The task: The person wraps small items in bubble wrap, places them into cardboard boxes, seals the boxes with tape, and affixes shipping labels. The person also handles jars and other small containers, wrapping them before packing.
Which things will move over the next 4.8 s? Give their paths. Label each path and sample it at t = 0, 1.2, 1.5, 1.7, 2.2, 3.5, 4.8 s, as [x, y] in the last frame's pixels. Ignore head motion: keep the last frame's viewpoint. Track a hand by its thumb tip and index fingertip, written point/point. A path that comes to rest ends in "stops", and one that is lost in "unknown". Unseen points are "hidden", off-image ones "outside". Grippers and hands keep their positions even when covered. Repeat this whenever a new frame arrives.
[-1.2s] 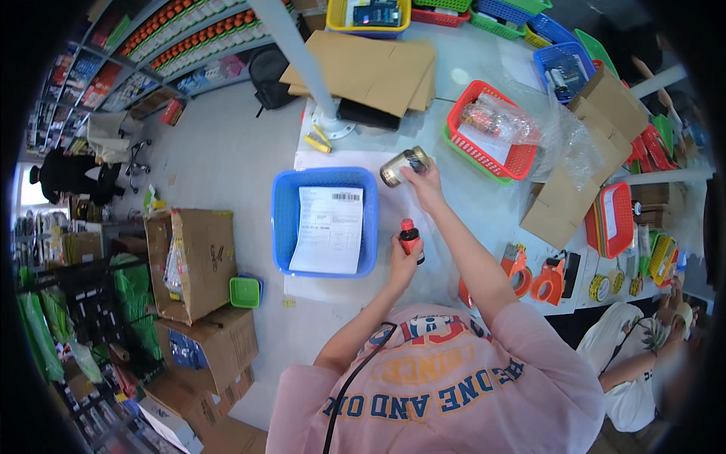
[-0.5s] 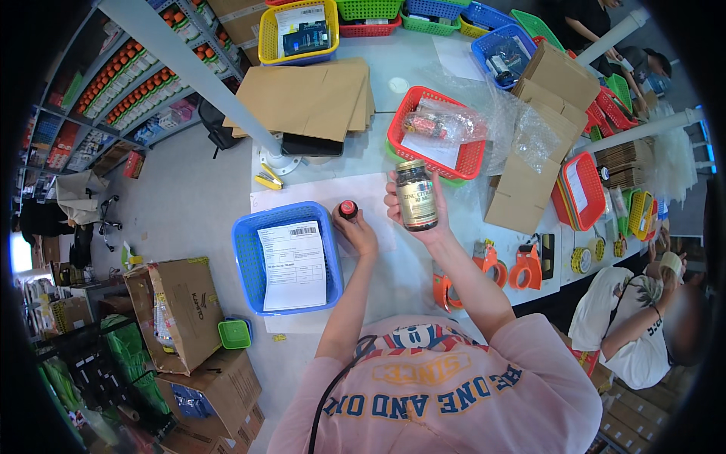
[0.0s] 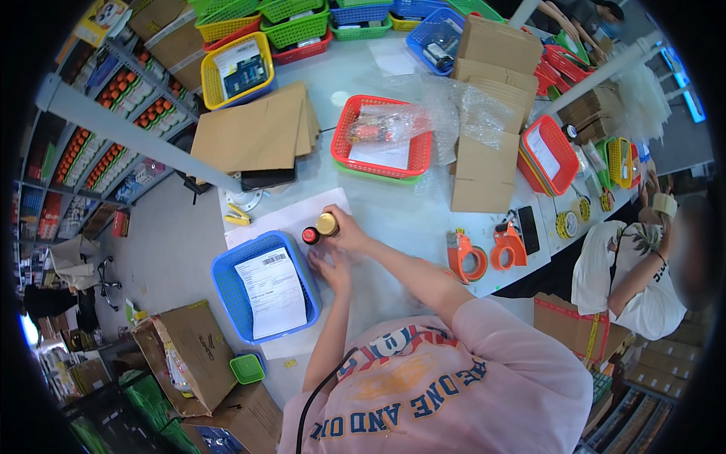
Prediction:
glass jar with gold lid: [328, 225] [374, 242] [374, 242] [374, 242] hidden [337, 229] [389, 289]
clear bubble wrap sheet: [397, 120] [460, 24] [477, 105] [362, 79] [384, 135] [387, 240] [388, 248]
left hand: [332, 253]/[310, 252] [436, 20]/[439, 19] [523, 72]/[550, 62] outside [360, 36]/[379, 25] [399, 329]/[407, 301] [388, 276]/[385, 257]
right hand: [326, 239]/[324, 214] [478, 250]/[500, 230] [438, 185]/[447, 134] [443, 200]/[448, 184] [402, 265]/[407, 248] [334, 243]/[342, 213] [396, 289]/[397, 276]

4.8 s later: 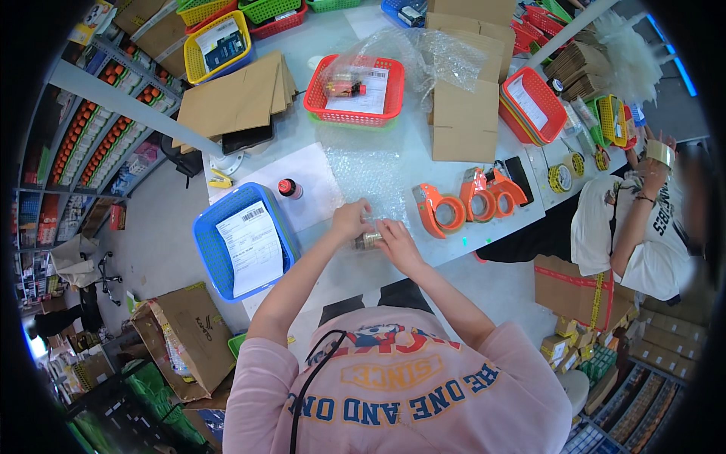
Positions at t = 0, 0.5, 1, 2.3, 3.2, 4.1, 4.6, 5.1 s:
glass jar with gold lid: [370, 239] [377, 268] [371, 249] [363, 212] [358, 202] [363, 202] stops
orange tape dispenser: [439, 211] [439, 211] [439, 211] [422, 202] [435, 206] [432, 210] [441, 217] [463, 221]
left hand: [371, 230]/[368, 210] [376, 278]/[370, 251] [371, 263]/[370, 241] [364, 230]/[362, 205] [352, 224]/[341, 197] [428, 184]/[437, 183] [427, 198]/[429, 192] [457, 202]/[466, 194]
right hand: [379, 243]/[379, 227] [377, 270]/[380, 256] [377, 250]/[380, 242] [414, 225]/[426, 213] [419, 231]/[428, 225] [413, 224]/[427, 222] [426, 241]/[437, 229] [445, 237]/[453, 226]

